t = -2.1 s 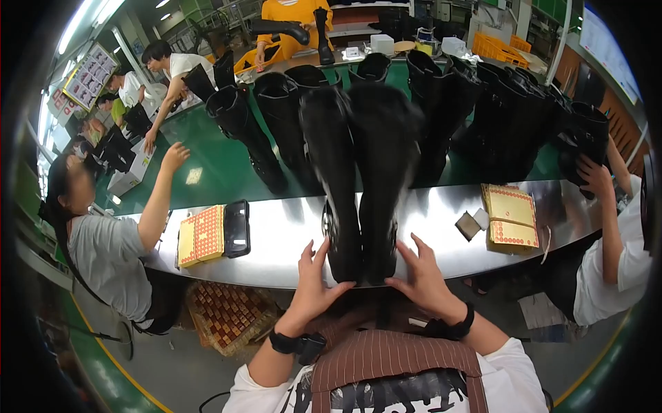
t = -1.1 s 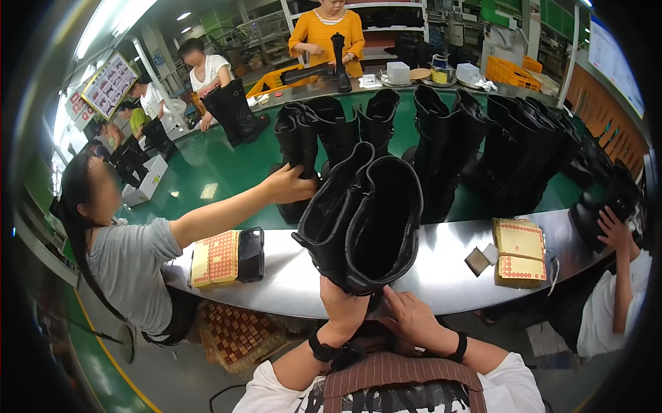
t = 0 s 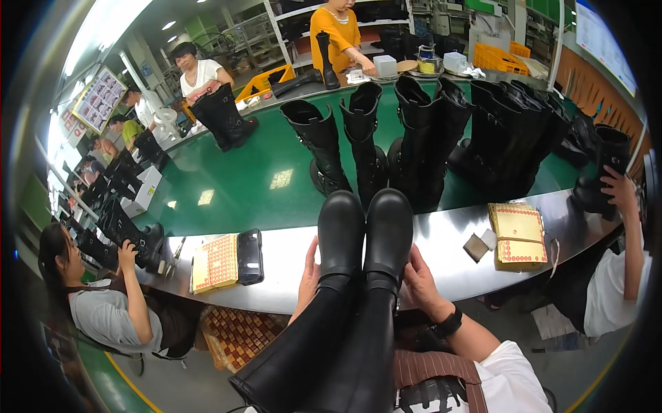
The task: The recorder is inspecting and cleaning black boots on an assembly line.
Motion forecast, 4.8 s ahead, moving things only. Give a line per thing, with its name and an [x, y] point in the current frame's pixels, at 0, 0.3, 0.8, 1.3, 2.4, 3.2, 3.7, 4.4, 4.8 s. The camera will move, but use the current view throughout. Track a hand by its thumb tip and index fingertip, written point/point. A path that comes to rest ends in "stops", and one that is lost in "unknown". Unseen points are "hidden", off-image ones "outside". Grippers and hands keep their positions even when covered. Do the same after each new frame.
black quilted buckle boot (left foot): [316, 315] [322, 313] [310, 187] [306, 192] hidden [320, 185] [325, 192] [348, 182] [342, 195]
black quilted buckle boot (right foot): [372, 315] [388, 334] [431, 213] [376, 235] [389, 189] [378, 199] [376, 211] [455, 230] [423, 241]
small brown cleaning pad: [476, 248] [476, 248] [476, 248] [476, 248] [476, 248] [476, 248] [476, 248] [476, 248] [429, 269]
left hand: [311, 259]/[337, 248] [327, 265]/[356, 255] [297, 277]/[334, 253] [291, 276]/[319, 253] unknown
right hand: [402, 266]/[407, 237] [416, 257]/[391, 255] [465, 255]/[430, 244] [450, 253]/[421, 245] [449, 253]/[428, 246] [452, 249]/[429, 241] [455, 248]/[434, 240] [431, 255]/[426, 254] [489, 236]/[491, 232]

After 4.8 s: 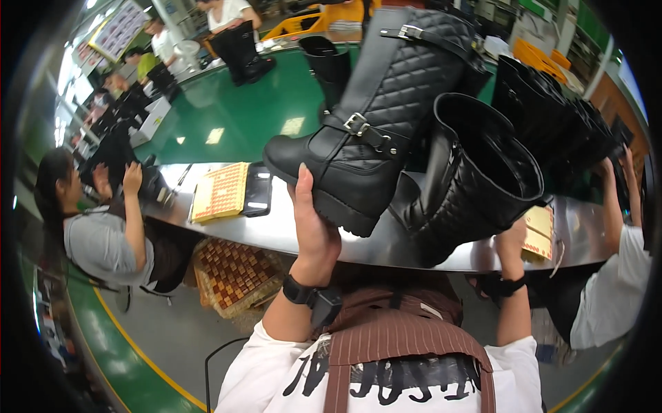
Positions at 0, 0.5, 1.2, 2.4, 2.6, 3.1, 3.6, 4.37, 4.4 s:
black quilted buckle boot (left foot): [378, 124] [325, 139] [301, 140] [299, 137] [311, 131] [303, 133] [277, 139] [285, 140] [283, 141]
small brown cleaning pad: [454, 230] [287, 237] [277, 229] [335, 234] [303, 217] [291, 221] [313, 212] [293, 218] [302, 226]
left hand: [295, 173]/[315, 153] [253, 194]/[225, 179] [237, 201]/[216, 187] [231, 197]/[241, 181] [234, 194]/[243, 174] [231, 193]/[238, 175] [214, 195]/[236, 173] [225, 195]/[250, 173] [224, 196]/[249, 173]
right hand: [504, 213]/[506, 210] [311, 239]/[329, 238] [301, 232]/[310, 215] [340, 238]/[345, 227] [318, 228]/[326, 213] [309, 224]/[323, 218] [314, 211]/[327, 199] [311, 222]/[329, 211] [308, 225]/[326, 214]

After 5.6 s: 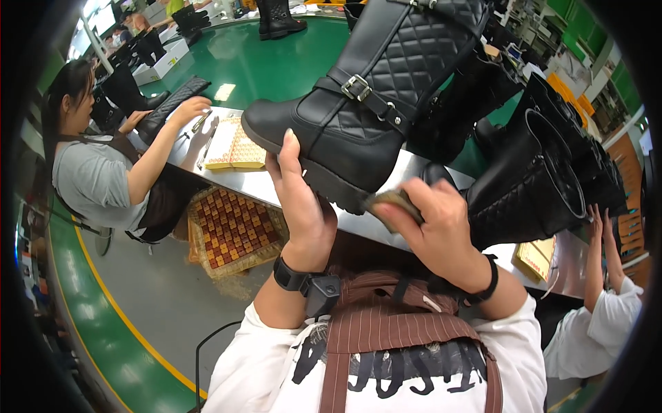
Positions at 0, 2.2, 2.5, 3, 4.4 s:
black quilted buckle boot (left foot): [367, 93] [332, 85] [350, 91] [326, 73] [426, 156]
black quilted buckle boot (right foot): [522, 186] [522, 186] [522, 186] [522, 186] [541, 166]
small brown cleaning pad: [393, 204] [413, 196] [424, 128] [452, 284] hidden
left hand: [289, 136]/[290, 123] [262, 136]/[264, 127] [275, 138]/[256, 134] [280, 128]/[303, 113] [378, 190]/[401, 194]
right hand: [380, 203]/[397, 200] [399, 189]/[412, 186] [403, 113]/[429, 133] [453, 291]/[465, 288] [500, 231]/[531, 172]

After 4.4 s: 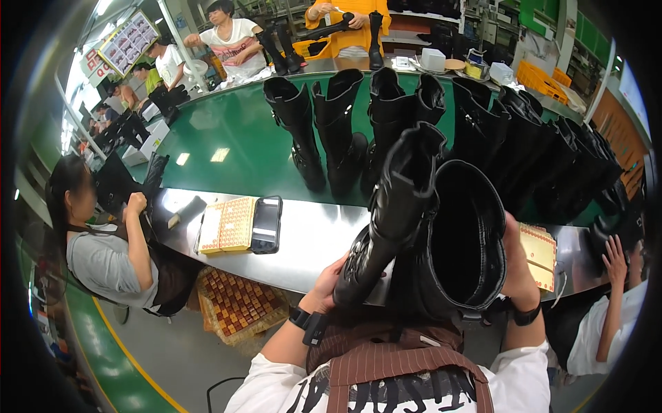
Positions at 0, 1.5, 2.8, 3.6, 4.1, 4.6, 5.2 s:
black quilted buckle boot (left foot): [391, 212] [440, 245] [367, 144] [374, 145] [372, 150] [446, 213] [458, 193]
black quilted buckle boot (right foot): [455, 243] [528, 195] [470, 152] [476, 155] [474, 166] [510, 277] [497, 233]
left hand: [350, 255]/[373, 254] [358, 255]/[392, 264] [340, 249]/[354, 229] [344, 250]/[348, 226] [342, 241]/[354, 226] [363, 252]/[390, 243] [385, 245]/[410, 233]
right hand: [464, 279]/[488, 211] [467, 260]/[437, 258] [489, 254]/[467, 238] [487, 256]/[468, 240] [491, 252]/[469, 235] [553, 235]/[605, 178] [547, 144]/[537, 98]

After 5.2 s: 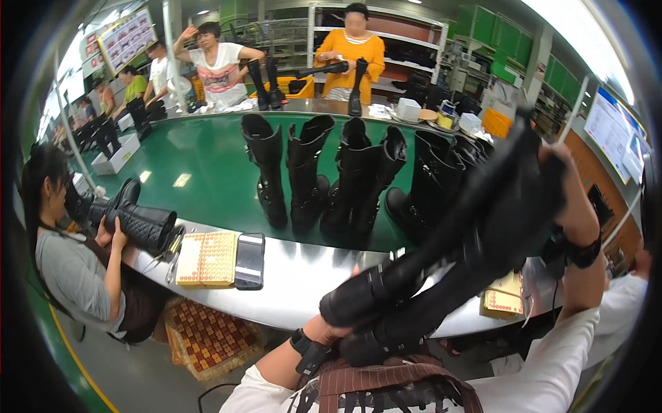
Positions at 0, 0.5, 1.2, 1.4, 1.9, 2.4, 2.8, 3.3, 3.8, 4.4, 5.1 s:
black quilted buckle boot (left foot): [440, 235] [433, 44] [387, 124] [384, 123] [373, 155] stops
black quilted buckle boot (right foot): [476, 263] [461, 54] [402, 129] [398, 126] [405, 113] [405, 113] hidden hidden hidden hidden hidden
black quilted buckle boot (left foot): [350, 176] [350, 176] [350, 176] [350, 176] [350, 176] [336, 156] [391, 252] [384, 254] [385, 251] stops
black quilted buckle boot (right foot): [378, 181] [378, 181] [378, 181] [378, 181] [378, 181] [360, 181] [349, 242] [347, 250] [342, 255] [346, 258] [349, 259]
metal thread snips: hidden hidden hidden hidden hidden hidden hidden [522, 279] [525, 287] [420, 280] [419, 277]
left hand: [372, 282]/[392, 271] [302, 250]/[322, 249] [276, 260]/[289, 256] [278, 258]/[289, 255] [315, 251]/[311, 242] [360, 171]/[346, 174] [341, 233]/[340, 229] [325, 234]/[320, 228] [320, 239]/[318, 236] [317, 245]/[318, 243] [319, 247]/[321, 245]
right hand: [515, 197]/[510, 164] [500, 30]/[509, 35] [406, 106]/[402, 95] [399, 114]/[399, 101] [415, 39]/[417, 38] [440, 299]/[443, 295] [423, 306]/[425, 302] [521, 278]/[526, 279] [523, 287]/[519, 282] [423, 288]/[430, 290] [428, 280]/[432, 285]

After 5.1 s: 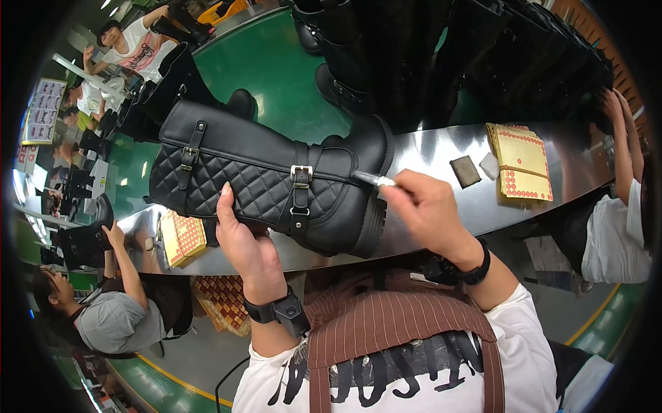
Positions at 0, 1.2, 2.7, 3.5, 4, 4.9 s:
black quilted buckle boot (left foot): [333, 142] [335, 142] [227, 182] [235, 215] [252, 211] [278, 206]
black quilted buckle boot (right foot): [274, 181] [281, 179] [465, 124] [468, 131] stops
left hand: [223, 188]/[234, 179] [224, 191]/[235, 180] [281, 228]/[186, 235] [243, 335]/[244, 328] [226, 329]/[225, 318] [244, 328]/[249, 322]
right hand: [391, 183]/[403, 187] [386, 193]/[398, 191] [441, 201]/[449, 177] [278, 152]/[277, 137] [305, 117]/[307, 150] [326, 133]/[322, 157]

